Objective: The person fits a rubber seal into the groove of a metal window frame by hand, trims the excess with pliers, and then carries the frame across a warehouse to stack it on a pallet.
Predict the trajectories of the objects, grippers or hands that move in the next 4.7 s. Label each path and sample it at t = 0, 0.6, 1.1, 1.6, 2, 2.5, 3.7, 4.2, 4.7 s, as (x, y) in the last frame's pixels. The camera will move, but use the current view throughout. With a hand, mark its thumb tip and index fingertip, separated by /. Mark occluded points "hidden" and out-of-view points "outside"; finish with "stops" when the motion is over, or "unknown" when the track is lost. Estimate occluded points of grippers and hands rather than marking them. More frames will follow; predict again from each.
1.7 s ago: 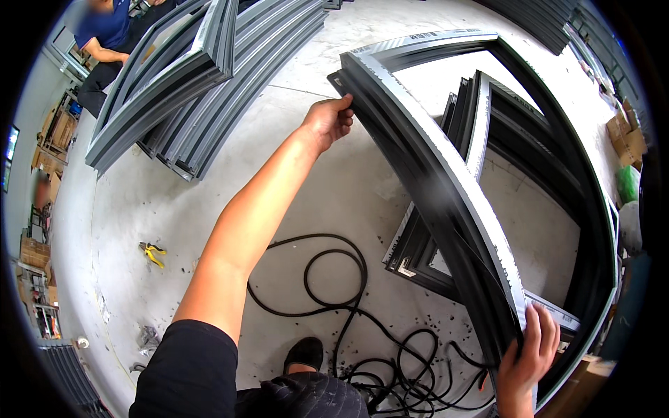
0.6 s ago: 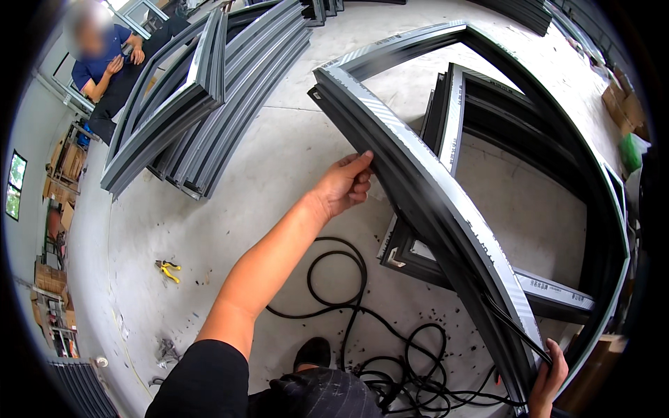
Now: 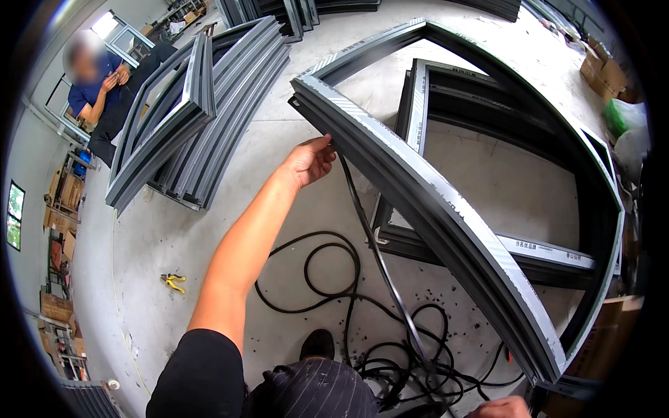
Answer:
dark metal window frame: (434, 199) (430, 195) (433, 199) (436, 201) (436, 204) (417, 189) (439, 217) (445, 224) (447, 234)
long black rubber seal: (385, 272) (499, 301) (485, 312) (499, 307) (505, 310) (477, 296) (495, 318) (493, 323) (473, 326)
left hand: (329, 134)/(330, 141) (339, 139)/(339, 144) (340, 140)/(341, 149) (347, 148)/(347, 154) (352, 152)/(351, 160) (356, 158)/(356, 165) (384, 185)/(371, 179) (411, 212)/(371, 201) (382, 218)/(373, 223)
right hand: outside/(487, 413) (542, 355)/(547, 358) (537, 368)/(538, 376) (538, 358)/(538, 370) (540, 354)/(546, 360) (546, 367)/(541, 383) (530, 361)/(535, 369) (524, 363)/(530, 369) (519, 372)/(503, 397)

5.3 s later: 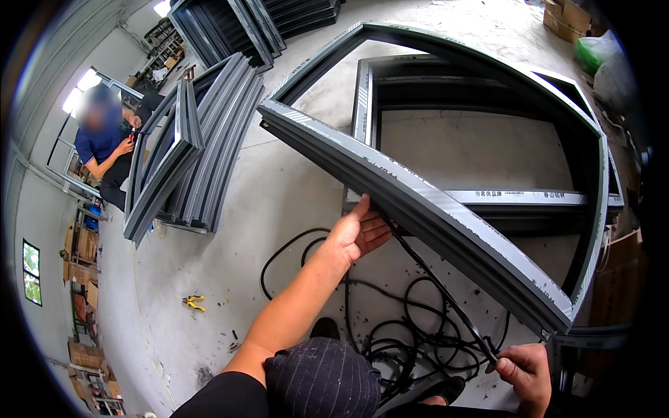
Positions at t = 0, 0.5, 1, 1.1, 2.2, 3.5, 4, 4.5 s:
dark metal window frame: (418, 204) (416, 202) (422, 203) (424, 204) (409, 209) (422, 224) (415, 212) (405, 184)
long black rubber seal: (441, 287) (494, 291) (540, 307) (543, 308) (476, 361) (495, 369) (512, 350) (479, 304)
left hand: (366, 193)/(384, 212) (376, 197)/(384, 214) (398, 211)/(404, 222) (403, 215)/(408, 225) (379, 202)/(386, 210) (398, 220)/(407, 226) (353, 188)/(360, 188) (415, 160)/(423, 160)
right hand: (500, 357)/(501, 363) (534, 327)/(539, 322) (593, 328)/(600, 319) (593, 327)/(598, 318) (493, 410)/(494, 404) (511, 404)/(515, 403) (572, 342)/(581, 325) (524, 280)/(531, 277)

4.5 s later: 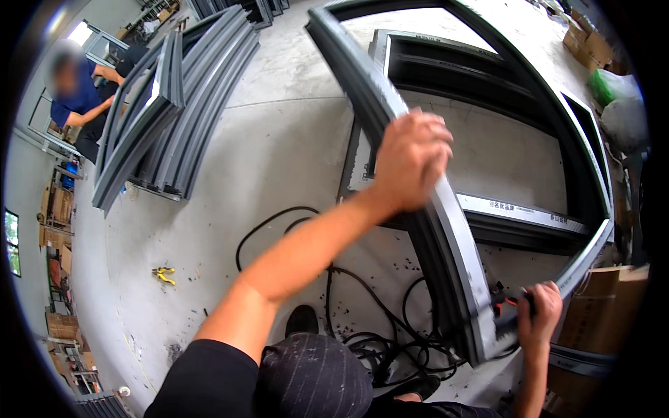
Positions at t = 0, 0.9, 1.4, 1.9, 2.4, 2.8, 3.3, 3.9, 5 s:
dark metal window frame: (418, 178) (407, 161) (409, 157) (403, 157) (389, 153) (440, 112) (443, 110) (441, 136) (432, 160)
long black rubber seal: (476, 317) (410, 338) (396, 336) (384, 321) (329, 309) (360, 248) (294, 248) (364, 256) (370, 263)
red-handled pliers: (503, 301) (503, 301) (503, 301) (503, 301) (503, 301) (503, 301) (503, 301) (503, 301) (499, 316)
left hand: (439, 154)/(445, 156) (391, 207)/(396, 217) (396, 228)/(399, 236) (393, 260)/(397, 265) (352, 256)/(356, 256) (372, 237)/(379, 248) (238, 275)/(247, 275) (353, 259)/(361, 268) (364, 272)/(366, 281)
right hand: (523, 299)/(530, 298) (424, 381)/(419, 374) (397, 379)/(402, 374) (518, 273)/(527, 269) (491, 282)/(498, 302) (520, 231)/(522, 255) (518, 246)/(522, 269) (520, 266)/(524, 288) (493, 313)/(498, 303)

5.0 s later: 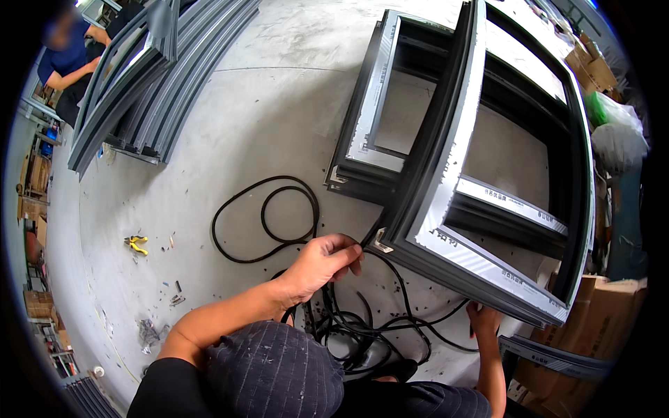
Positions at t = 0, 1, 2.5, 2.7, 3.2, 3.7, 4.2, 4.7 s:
long black rubber seal: (366, 240) (371, 256) (368, 273) (363, 268) (359, 267) (359, 267) (368, 274) (382, 264)
red-handled pliers: (478, 308) (389, 280) (372, 263) stops
left hand: (359, 249)/(360, 259) (363, 262)/(362, 263) (372, 229)/(365, 234) (398, 195)/(397, 212) (395, 222)/(389, 227) (389, 236)/(382, 240) (386, 245)/(378, 245) (372, 241)/(381, 249)
right hand: (472, 304)/(478, 296) (393, 316)/(397, 293) (342, 291)/(331, 290) (345, 290)/(329, 294) (339, 287)/(324, 289) (340, 290)/(325, 291) (355, 299)/(343, 305) (407, 289)/(410, 271)

